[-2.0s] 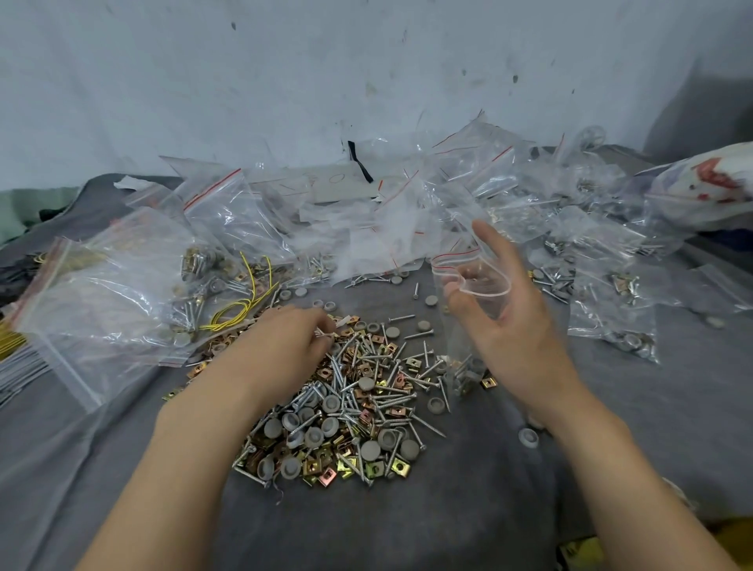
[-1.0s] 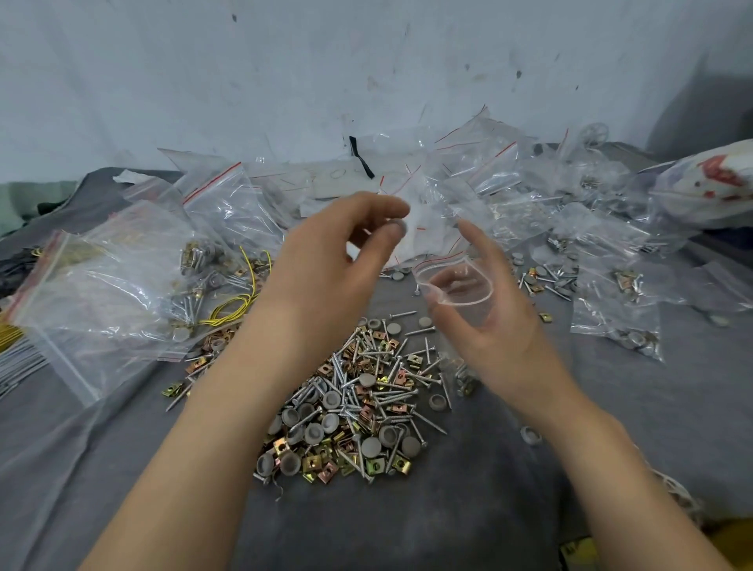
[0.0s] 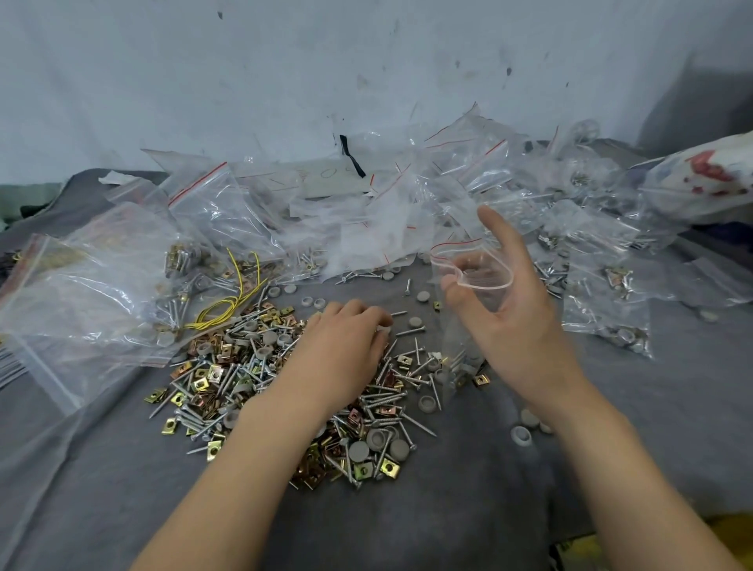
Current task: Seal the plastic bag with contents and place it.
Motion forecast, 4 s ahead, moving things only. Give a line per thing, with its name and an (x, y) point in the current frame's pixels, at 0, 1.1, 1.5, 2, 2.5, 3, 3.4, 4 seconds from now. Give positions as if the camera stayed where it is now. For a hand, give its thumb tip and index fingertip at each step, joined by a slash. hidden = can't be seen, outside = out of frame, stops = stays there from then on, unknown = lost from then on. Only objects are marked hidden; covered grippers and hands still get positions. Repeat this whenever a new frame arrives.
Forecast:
clear zip bag with screws and gray caps: (466, 316) (458, 321) (458, 324) (462, 320) (488, 311) (488, 310) (453, 317) (456, 312)
left hand: (388, 324)/(390, 315) (396, 206)/(398, 203) (455, 225)/(462, 223) (411, 223)/(415, 221) (415, 309)/(412, 306) (422, 303)/(425, 301) (431, 201)/(438, 188) (444, 209)/(456, 210)
right hand: (442, 281)/(474, 209) (432, 295)/(464, 216) (426, 296)/(457, 217) (439, 289)/(471, 214) (470, 269)/(503, 200) (465, 267)/(502, 202) (428, 285)/(463, 209) (427, 283)/(463, 205)

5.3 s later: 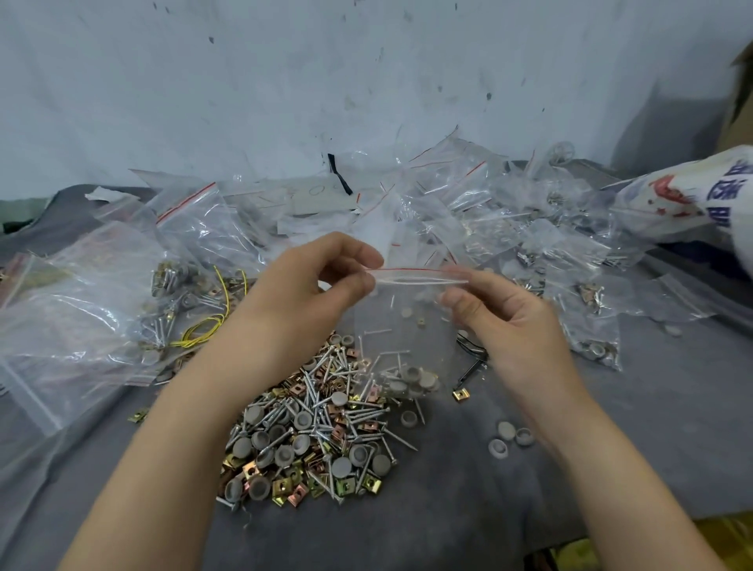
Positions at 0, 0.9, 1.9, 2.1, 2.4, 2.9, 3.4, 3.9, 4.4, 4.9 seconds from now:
clear zip bag with screws and gray caps: (406, 330) (418, 318) (416, 321) (408, 317) (404, 322) (402, 321) (392, 328) (389, 330) (391, 332) (395, 338)
left hand: (372, 278)/(385, 266) (365, 274)/(372, 279) (371, 275)/(376, 289) (364, 271)/(371, 288) (362, 272)/(369, 286) (362, 272)/(368, 283) (364, 273)/(368, 284) (371, 276)/(376, 288) (374, 274)/(378, 288) (384, 289)/(391, 291)
right hand: (445, 291)/(440, 272) (460, 265)/(448, 259) (459, 266)/(443, 261) (451, 268)/(434, 263) (455, 264)/(438, 270) (452, 268)/(437, 281) (440, 276)/(430, 290) (428, 290)/(427, 288) (426, 291)/(421, 281) (421, 296)/(417, 296)

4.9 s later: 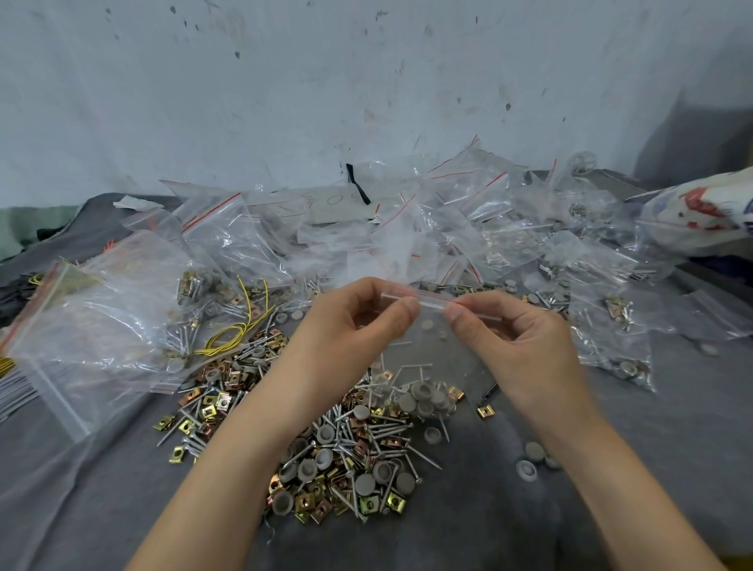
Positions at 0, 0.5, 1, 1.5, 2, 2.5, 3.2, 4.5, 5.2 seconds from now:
clear zip bag with screws and gray caps: (424, 354) (424, 360) (426, 361) (425, 361) (424, 359) (421, 356) (419, 351) (448, 352) (474, 359)
left hand: (412, 304)/(419, 306) (428, 321)/(431, 313) (433, 322)/(440, 315) (428, 322)/(434, 317) (424, 317)/(427, 315) (413, 310)/(417, 312) (385, 297)/(392, 306) (455, 298)/(436, 303) (508, 322)/(468, 321)
right hand: (451, 313)/(446, 312) (449, 318)/(439, 315) (448, 320)/(439, 312) (437, 320)/(438, 315) (437, 316)/(439, 315) (435, 313)/(436, 305) (455, 305)/(455, 301) (451, 291)/(455, 301) (493, 289)/(484, 298)

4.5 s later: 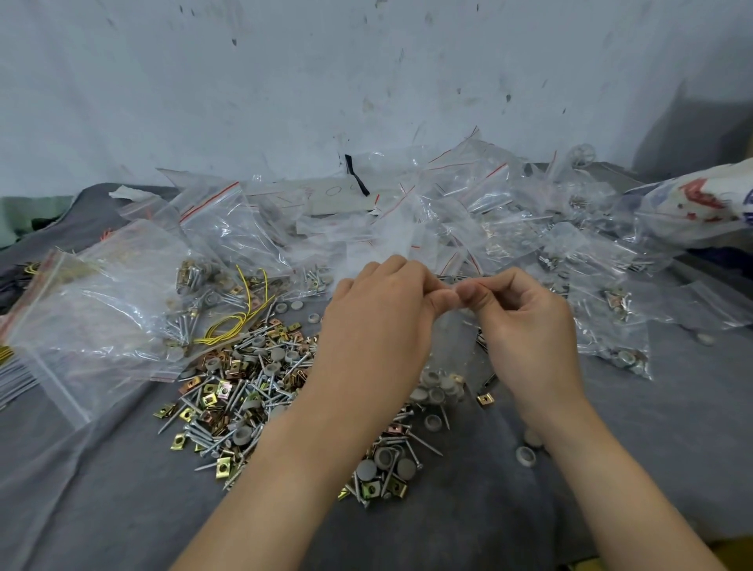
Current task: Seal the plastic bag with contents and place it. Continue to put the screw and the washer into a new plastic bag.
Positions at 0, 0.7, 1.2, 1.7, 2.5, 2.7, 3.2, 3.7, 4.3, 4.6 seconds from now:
clear zip bag with screws and gray caps: (447, 343) (474, 349) (482, 316) (438, 312) (144, 248) stops
bunch of empty zip bags: (375, 244) (375, 244) (375, 244) (375, 244) (375, 244) (375, 244) (392, 216) (402, 216) (437, 262) (427, 261)
left hand: (457, 285)/(438, 290) (511, 308)/(470, 308) (482, 280)/(455, 280) (400, 263)/(404, 280) (347, 264)/(324, 220) (410, 296)/(391, 235) (388, 248)/(358, 227) (376, 229)/(371, 231) (423, 271)/(408, 267) (372, 229)/(364, 241)
right hand: (453, 278)/(457, 288) (494, 278)/(486, 286) (523, 258)/(507, 271) (487, 244)/(467, 238) (445, 296)/(439, 289) (442, 296)/(435, 294) (458, 293)/(447, 294) (457, 289)/(445, 291) (481, 287)/(490, 259) (494, 282)/(490, 264)

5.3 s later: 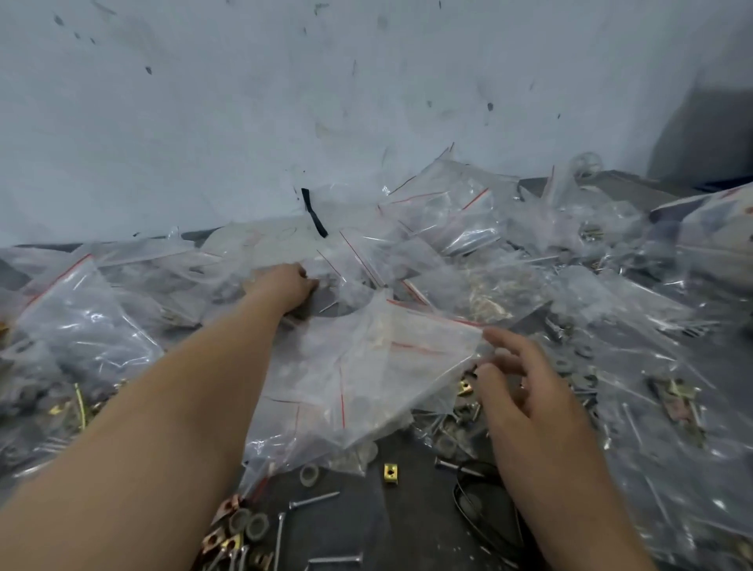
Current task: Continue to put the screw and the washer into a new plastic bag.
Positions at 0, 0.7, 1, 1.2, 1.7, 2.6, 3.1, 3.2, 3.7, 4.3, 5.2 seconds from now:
crumpled clear bag with a few parts: (308, 300) (259, 248) (202, 241) hidden hidden (177, 292) stops
empty clear zip bag: hidden hidden hidden hidden (276, 329) (218, 475) outside (241, 559) outside outside outside
left hand: (312, 278)/(300, 278) (236, 238)/(240, 228) (200, 224)/(174, 204) (281, 247)/(288, 245) (250, 312)/(239, 322) (156, 504)/(218, 475) outside outside outside outside/(188, 570) outside
right hand: (483, 357)/(479, 327) (456, 373)/(450, 333) (431, 385)/(423, 338) (419, 388)/(414, 343) (428, 384)/(426, 341) (320, 522)/(306, 486) (361, 530)/(363, 452) (390, 487)/(413, 411) outside outside outside

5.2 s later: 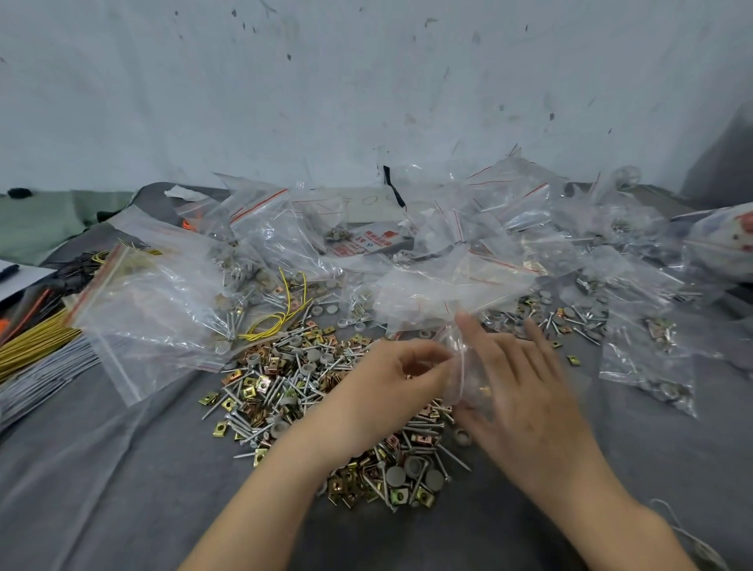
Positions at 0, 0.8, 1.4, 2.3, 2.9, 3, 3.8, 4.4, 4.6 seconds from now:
empty clear zip bag: (471, 363) (500, 367) (495, 362) (489, 377) (472, 383) (473, 382) (493, 358) (469, 363) (464, 369)
left hand: (456, 361)/(469, 375) (471, 396)/(478, 399) (470, 392)/(467, 395) (476, 359)/(487, 381) (484, 392)/(483, 362) (484, 394)/(482, 362) (382, 343)/(364, 324) (368, 359)/(383, 351) (363, 360)/(383, 352)
right hand: (449, 389)/(465, 309) (489, 410)/(497, 317) (490, 397)/(500, 319) (461, 400)/(468, 329) (451, 416)/(453, 340) (453, 415)/(454, 343) (460, 365)/(478, 323) (433, 376)/(446, 333) (428, 387)/(440, 342)

